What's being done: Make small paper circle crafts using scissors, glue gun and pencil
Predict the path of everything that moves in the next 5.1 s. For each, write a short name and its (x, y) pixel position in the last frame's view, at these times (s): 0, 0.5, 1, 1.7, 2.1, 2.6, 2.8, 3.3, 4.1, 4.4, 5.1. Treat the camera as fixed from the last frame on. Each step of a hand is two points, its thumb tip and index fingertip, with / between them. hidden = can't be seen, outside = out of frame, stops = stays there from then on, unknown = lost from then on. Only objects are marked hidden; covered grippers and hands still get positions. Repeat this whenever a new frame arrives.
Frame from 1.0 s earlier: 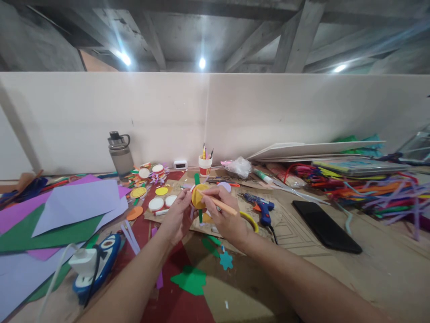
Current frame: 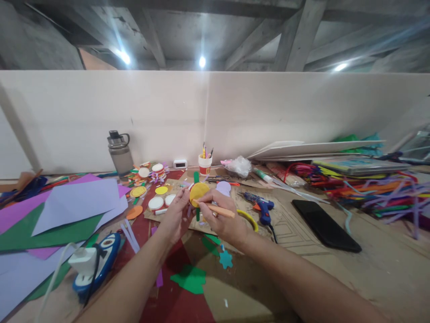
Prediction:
orange pencil: (220, 210) (226, 203) (219, 210) (217, 210) (221, 209) (219, 209) (223, 207) (223, 203) stops
right hand: (201, 203)/(200, 206) (206, 198)/(205, 203) (201, 203)/(200, 207) (201, 204)/(202, 210) (202, 202)/(204, 208) (201, 202)/(203, 208) (204, 200)/(204, 202) (206, 196)/(205, 194) stops

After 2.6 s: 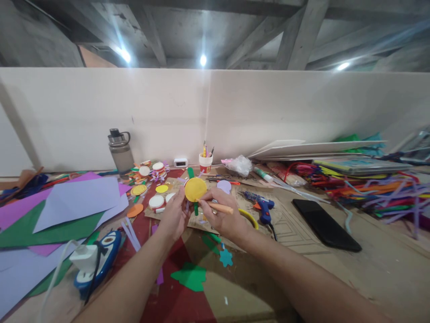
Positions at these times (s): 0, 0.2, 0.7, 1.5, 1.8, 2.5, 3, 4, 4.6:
orange pencil: (220, 207) (224, 205) (223, 202) (221, 198) (219, 198) (221, 199) (222, 198) (222, 200) (225, 198)
left hand: (188, 185)/(189, 182) (188, 185)/(190, 181) (190, 186)/(193, 183) (187, 189)/(189, 185) (189, 190)/(193, 188) (195, 193)/(198, 192) stops
right hand: (202, 201)/(203, 206) (205, 198)/(205, 200) (206, 194)/(205, 192) (206, 192)/(206, 190) (206, 194)/(205, 193) (208, 194)/(207, 192) (209, 192)/(208, 192) (207, 194)/(206, 197) (211, 192)/(210, 194)

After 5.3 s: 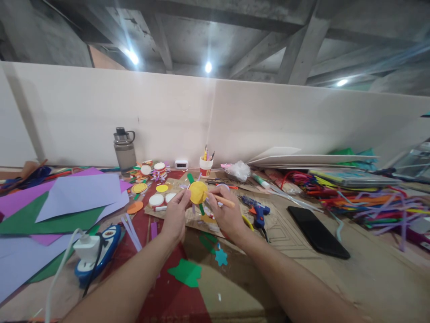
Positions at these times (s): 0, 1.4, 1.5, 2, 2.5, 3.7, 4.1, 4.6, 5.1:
right hand: (210, 195)/(208, 198) (206, 199)/(206, 204) stops

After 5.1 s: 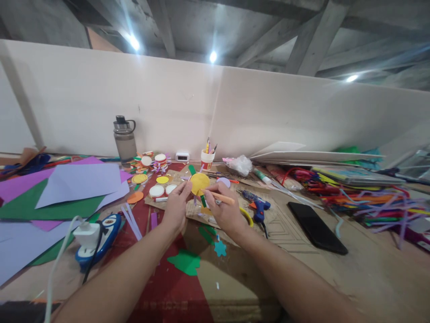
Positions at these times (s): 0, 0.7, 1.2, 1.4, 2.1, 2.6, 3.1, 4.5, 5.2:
left hand: (195, 182)/(197, 180) (196, 183)/(200, 182) (196, 183)/(200, 182) (196, 183)/(200, 183) (197, 184)/(201, 185) (198, 184)/(202, 185) (198, 185)/(202, 186) (201, 186)/(206, 184) (201, 187)/(206, 183)
right hand: (206, 190)/(206, 196) (204, 193)/(202, 198) (202, 195)/(201, 199) (203, 193)/(202, 198) (205, 191)/(204, 196) (205, 192)/(205, 195) (204, 193)/(204, 196) (210, 188)/(208, 191) (212, 185)/(212, 189)

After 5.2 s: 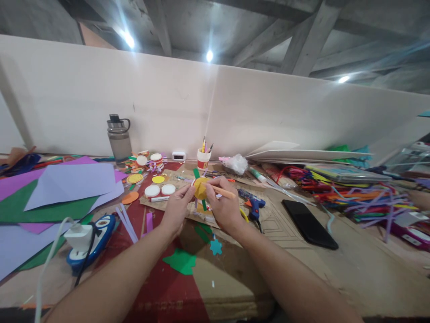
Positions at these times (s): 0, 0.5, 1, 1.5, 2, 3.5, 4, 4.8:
yellow paper circle craft with green stick: (201, 188) (198, 186) (194, 182) (197, 185) (195, 184) (195, 187) stops
orange pencil: (222, 191) (230, 190) (222, 192) (223, 190) (222, 189) (215, 195) stops
left hand: (197, 186)/(201, 183) (192, 184)/(196, 182) (188, 181)/(191, 181) (192, 183)/(193, 183) (190, 182)/(190, 182) (191, 184)/(190, 185) stops

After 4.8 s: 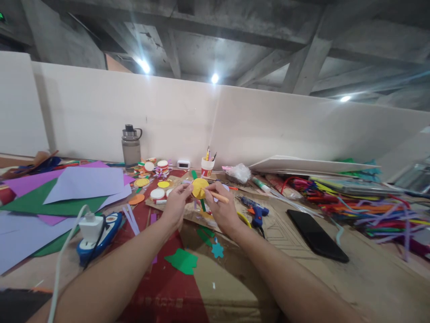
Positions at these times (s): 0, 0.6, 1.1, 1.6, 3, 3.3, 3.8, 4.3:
yellow paper circle craft with green stick: (200, 188) (198, 187) (185, 179) (180, 177) (194, 192) (195, 191) (192, 190) (195, 193)
orange pencil: (217, 196) (222, 195) (213, 195) hidden (201, 221) stops
left hand: (197, 185)/(196, 188) (195, 184)/(195, 186) (179, 176)/(179, 179) (174, 174)/(174, 177) (190, 186)/(189, 190) (190, 185)/(190, 190) (187, 183)/(185, 188) (191, 186)/(188, 188)

